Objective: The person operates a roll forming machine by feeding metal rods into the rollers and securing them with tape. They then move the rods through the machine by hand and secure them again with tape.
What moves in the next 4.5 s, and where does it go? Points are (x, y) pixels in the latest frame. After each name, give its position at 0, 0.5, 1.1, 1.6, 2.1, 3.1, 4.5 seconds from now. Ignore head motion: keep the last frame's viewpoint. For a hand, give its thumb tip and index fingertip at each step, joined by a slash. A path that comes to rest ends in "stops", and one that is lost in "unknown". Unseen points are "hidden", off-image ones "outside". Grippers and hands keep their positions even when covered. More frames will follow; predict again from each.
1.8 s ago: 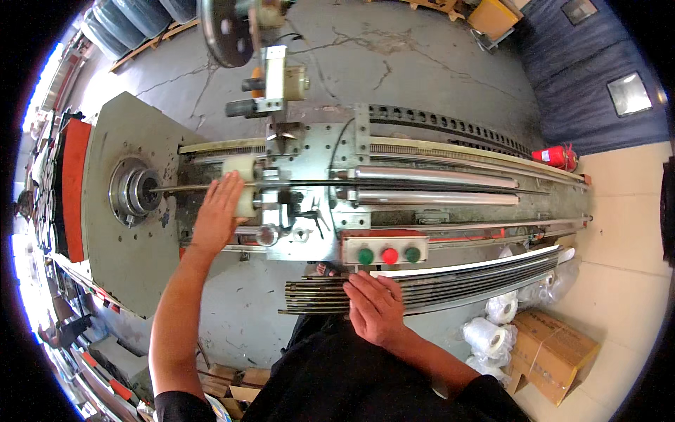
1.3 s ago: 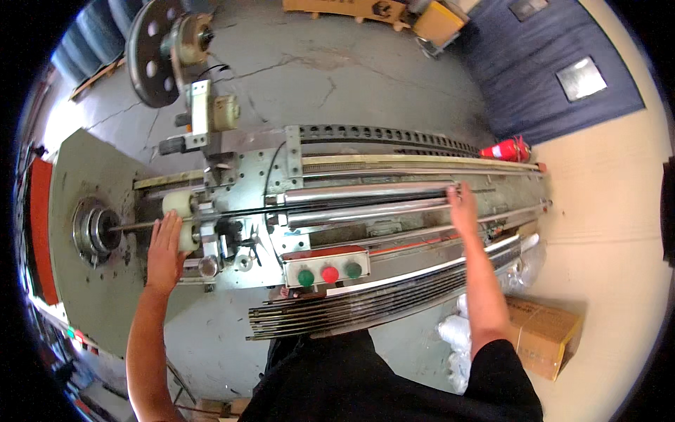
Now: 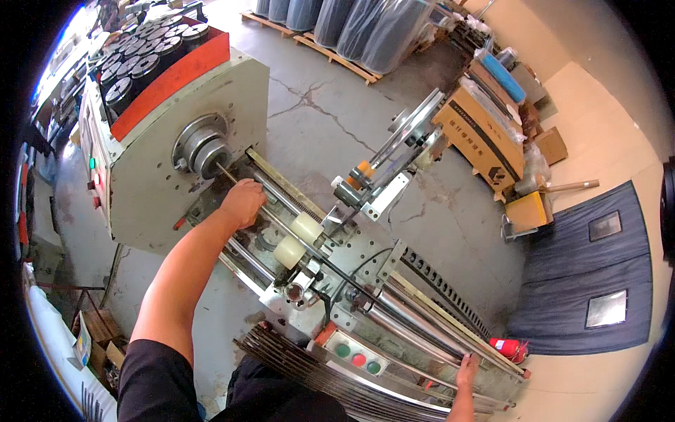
long dark-wrapped metal rod: (327, 262) (325, 261) (322, 256) (319, 255) (316, 253) (303, 246) (287, 233)
left hand: (252, 214)/(259, 204) (249, 208)/(255, 201) (255, 219)/(264, 211) (273, 233)/(279, 228) (249, 211)/(253, 206) (278, 244)/(285, 235) (269, 238)/(279, 223)
right hand: (466, 355)/(473, 354) (460, 356)/(472, 353) (442, 353)/(457, 344) (421, 344)/(437, 333) (404, 337)/(422, 324) (377, 323)/(398, 312) (345, 301)/(367, 291)

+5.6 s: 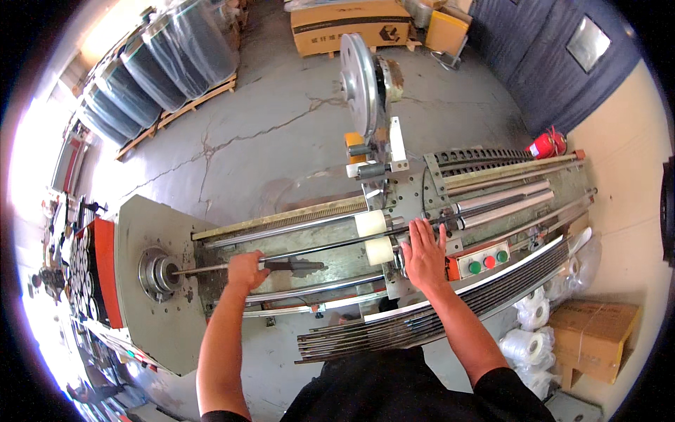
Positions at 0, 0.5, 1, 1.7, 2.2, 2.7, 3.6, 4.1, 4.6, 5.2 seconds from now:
long dark-wrapped metal rod: (329, 246) (325, 248) (346, 237) (349, 233) (352, 239) (345, 240) (351, 238) (373, 233) (353, 240) (336, 246)
left hand: (265, 273)/(260, 259) (352, 262)/(349, 236) (296, 266)/(292, 243) (260, 265)/(252, 247) (329, 261)/(319, 239) (320, 262)/(317, 238) (350, 256)/(344, 234) (342, 258)/(335, 234) (292, 269)/(283, 254) (383, 256)/(376, 227)
right hand: (403, 245)/(412, 223) (401, 244)/(411, 224) (403, 241)/(412, 221) (402, 238)/(410, 216) (393, 249)/(392, 225) (429, 240)/(431, 215) (434, 238)/(438, 214) stops

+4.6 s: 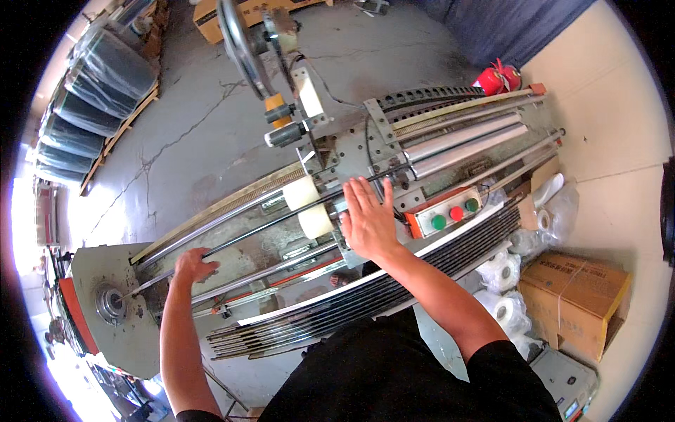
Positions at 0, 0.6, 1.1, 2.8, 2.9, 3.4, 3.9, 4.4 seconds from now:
long dark-wrapped metal rod: (264, 227) (245, 238) (239, 237) (235, 245) (231, 246) (221, 249) stops
left hand: (219, 265)/(211, 251) (300, 237)/(289, 206) (222, 263)/(211, 242) (248, 250)/(238, 231) (258, 247)/(248, 226) (299, 234)/(289, 207) (314, 228)/(303, 208) (312, 227)/(299, 200)
right hand: (345, 214)/(350, 184) (351, 213)/(353, 185) (352, 211)/(354, 183) (302, 168)/(315, 171) (305, 171)/(317, 168) (305, 171)/(319, 165) (316, 163)/(315, 173) (363, 243)/(363, 252)

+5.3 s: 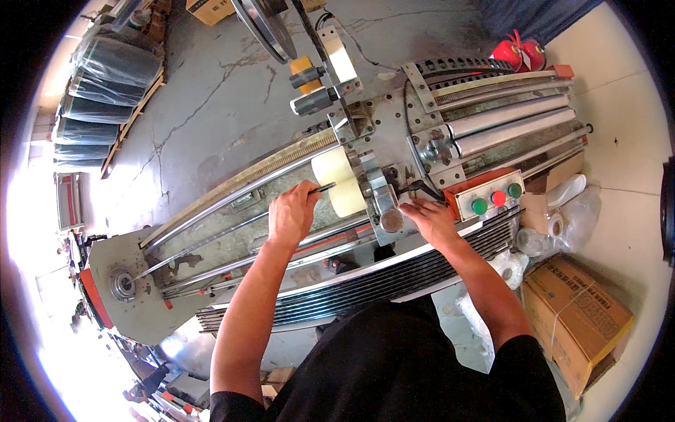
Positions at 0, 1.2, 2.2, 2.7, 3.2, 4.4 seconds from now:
long dark-wrapped metal rod: (230, 229) (218, 238) (214, 240) (212, 240) (212, 242) (230, 231)
small strip of tape: hidden (345, 212) (328, 172) (327, 175) (330, 181) hidden
left hand: (318, 195)/(312, 192) (329, 191)/(319, 176) (327, 191)/(326, 195) (326, 191)/(318, 193) (326, 196)/(316, 192) (331, 193)/(327, 190)
right hand: (415, 216)/(405, 207) (346, 212)/(358, 203) (344, 166)/(339, 168) (346, 159)/(338, 167) (347, 163)/(336, 166) (410, 217)/(411, 202)

